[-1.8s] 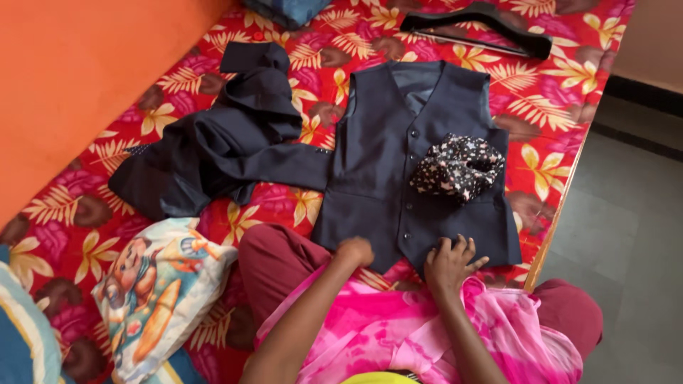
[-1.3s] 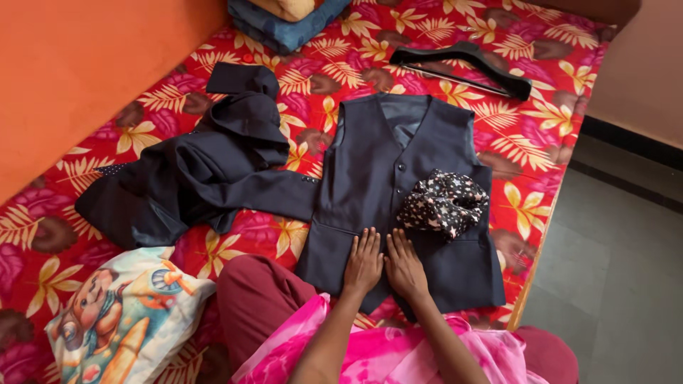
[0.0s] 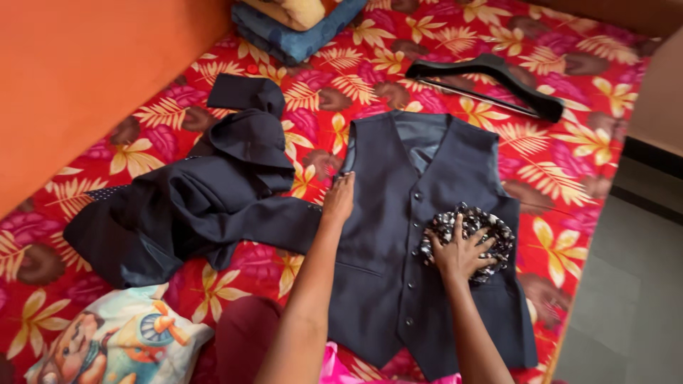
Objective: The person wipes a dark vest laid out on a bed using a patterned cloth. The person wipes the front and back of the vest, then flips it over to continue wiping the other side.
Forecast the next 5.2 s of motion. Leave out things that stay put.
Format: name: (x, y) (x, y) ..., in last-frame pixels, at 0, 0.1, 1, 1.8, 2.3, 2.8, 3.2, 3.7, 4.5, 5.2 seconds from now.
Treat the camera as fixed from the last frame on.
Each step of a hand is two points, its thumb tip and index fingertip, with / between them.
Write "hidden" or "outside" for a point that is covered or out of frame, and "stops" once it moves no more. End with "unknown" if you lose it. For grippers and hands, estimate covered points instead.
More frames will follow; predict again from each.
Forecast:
black and white patterned cloth: (467, 242) (464, 242) (389, 216) (348, 200) (498, 206) (460, 217) (484, 224) (496, 244) (522, 274) (505, 284)
left hand: (345, 189)/(347, 172) (343, 189)/(345, 169) (349, 215)/(345, 196) (351, 225)/(343, 200) (352, 220)/(345, 198) (423, 248)/(414, 225) (431, 259)/(416, 232) (424, 276)/(411, 248) (426, 284)/(416, 257) (425, 286)/(417, 259)
right hand: (427, 233)/(460, 215) (432, 237)/(453, 217) (374, 230)/(376, 205) (345, 220)/(335, 197) (486, 223)/(497, 201) (455, 236)/(457, 220) (469, 238)/(473, 227) (489, 264)/(493, 247) (511, 289)/(521, 275) (500, 293)/(499, 285)

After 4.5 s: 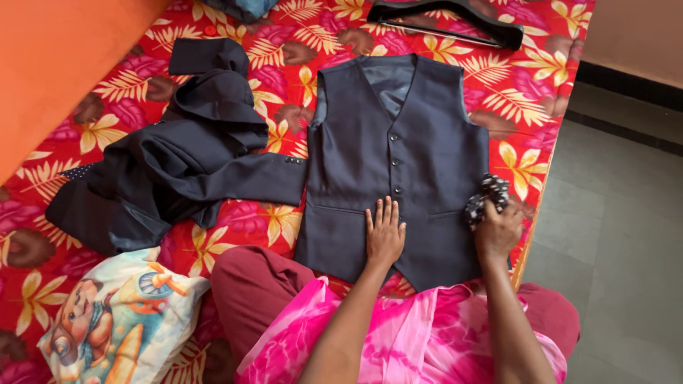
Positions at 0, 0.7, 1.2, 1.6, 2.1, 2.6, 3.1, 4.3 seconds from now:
black and white patterned cloth: (487, 199) (474, 211) (419, 215) (510, 251) (414, 232) (513, 222) (398, 209) (339, 216)
left hand: (404, 224)/(393, 201) (404, 226)/(394, 203) (400, 231)/(388, 207) (399, 232)/(389, 209) (400, 239)/(393, 216) (403, 237)/(390, 213) (399, 241)/(393, 217) (310, 202)/(303, 196)
right hand: (479, 215)/(487, 200) (470, 221)/(469, 214) (421, 234)/(415, 223) (506, 259)/(515, 241) (415, 251)/(410, 237) (499, 234)/(511, 217) (407, 232)/(400, 215) (351, 214)/(348, 203)

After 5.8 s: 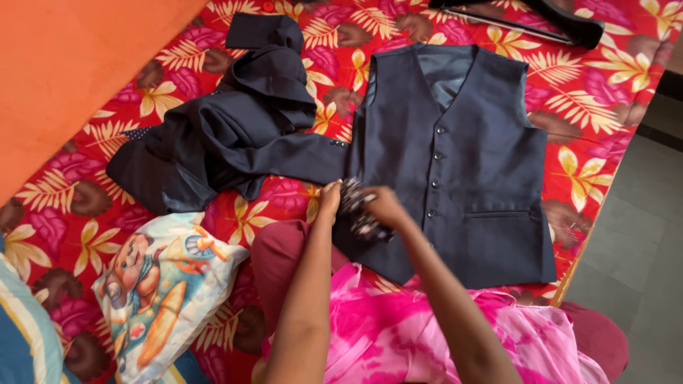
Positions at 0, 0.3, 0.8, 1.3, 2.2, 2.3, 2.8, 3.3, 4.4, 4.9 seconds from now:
black and white patterned cloth: (361, 210) (470, 157) (365, 176) (423, 152) (437, 138) (444, 138) (553, 125) (434, 148) (518, 185) (455, 187)
left hand: (342, 178)/(346, 180) (350, 185)/(342, 182) (349, 189)/(339, 181) (446, 193)/(433, 167) (449, 172)/(444, 152) (443, 169)/(437, 150) (447, 165)/(442, 143) (442, 178)/(436, 156) (445, 206)/(438, 182) (452, 225)/(446, 201)
right hand: (368, 207)/(361, 194) (469, 164)/(473, 145) (374, 180)/(363, 164) (421, 165)/(411, 148) (436, 153)/(431, 146) (444, 157)/(438, 146) (541, 147)/(546, 136) (435, 167)/(428, 160) (511, 204)/(514, 193) (454, 210)/(451, 203)

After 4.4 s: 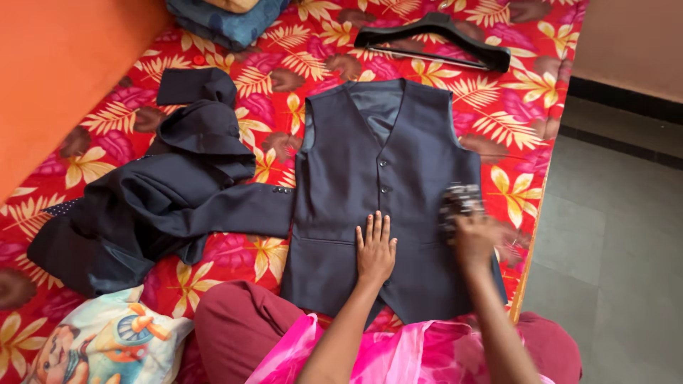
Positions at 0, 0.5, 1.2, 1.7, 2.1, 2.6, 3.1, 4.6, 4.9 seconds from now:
black and white patterned cloth: (462, 209) (398, 224) (467, 214) (319, 214) (358, 205) (304, 175) (341, 198) (343, 240) (264, 233)
left hand: (396, 239)/(385, 216) (405, 257)/(396, 234) (406, 239)/(397, 226) (318, 222)/(314, 207) (367, 220)/(368, 203) (306, 186)/(306, 177) (334, 211)/(345, 201) (346, 251)/(347, 234) (272, 243)/(266, 235)
right hand: (459, 229)/(459, 217) (401, 247)/(397, 241) (472, 235)/(468, 208) (350, 233)/(356, 208) (355, 241)/(362, 220) (352, 234)/(355, 211) stops

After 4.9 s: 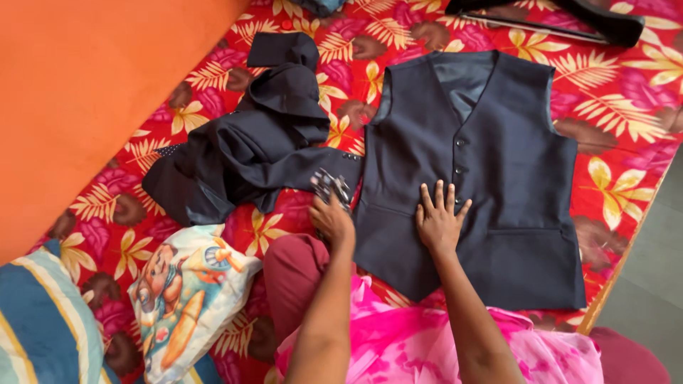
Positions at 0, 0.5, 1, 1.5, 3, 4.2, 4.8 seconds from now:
black and white patterned cloth: (331, 190) (384, 214) (359, 191) (389, 200) (400, 306) (456, 225) (466, 310)
left hand: (336, 201)/(332, 192) (382, 225)/(387, 211) (365, 208)/(356, 185) (364, 186)/(367, 182) (401, 223)/(398, 199) (430, 228)/(446, 209) (443, 233)/(445, 211)
right hand: (420, 205)/(425, 183) (420, 205)/(426, 184) (416, 205)/(422, 185) (394, 198)/(391, 171) (427, 322)/(402, 315) (474, 247)/(454, 222) (488, 313)/(462, 297)

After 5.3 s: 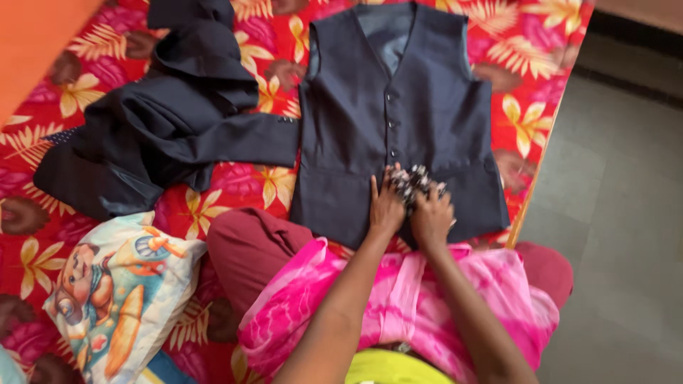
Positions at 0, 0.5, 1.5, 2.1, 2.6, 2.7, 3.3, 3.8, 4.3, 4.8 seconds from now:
black and white patterned cloth: (417, 187) (533, 171) (514, 160) (425, 151) (478, 129) (445, 118) (359, 135) (344, 92) (332, 126) (349, 64)
left hand: (404, 196)/(401, 171) (413, 195)/(403, 170) (413, 193)/(404, 168) (406, 184)/(398, 160) (400, 176)/(393, 148) (397, 169)/(385, 142) (393, 174)/(378, 154) (359, 154)/(348, 136) (327, 151)/(310, 133) (324, 150)/(305, 133)
right hand: (418, 206)/(417, 192) (512, 183)/(533, 167) (513, 174)/(512, 157) (427, 164)/(421, 154) (479, 139)/(481, 127) (451, 138)/(444, 116) (362, 139)/(347, 136) (356, 97)/(341, 88) (340, 133)/(327, 131) (367, 78)/(351, 63)

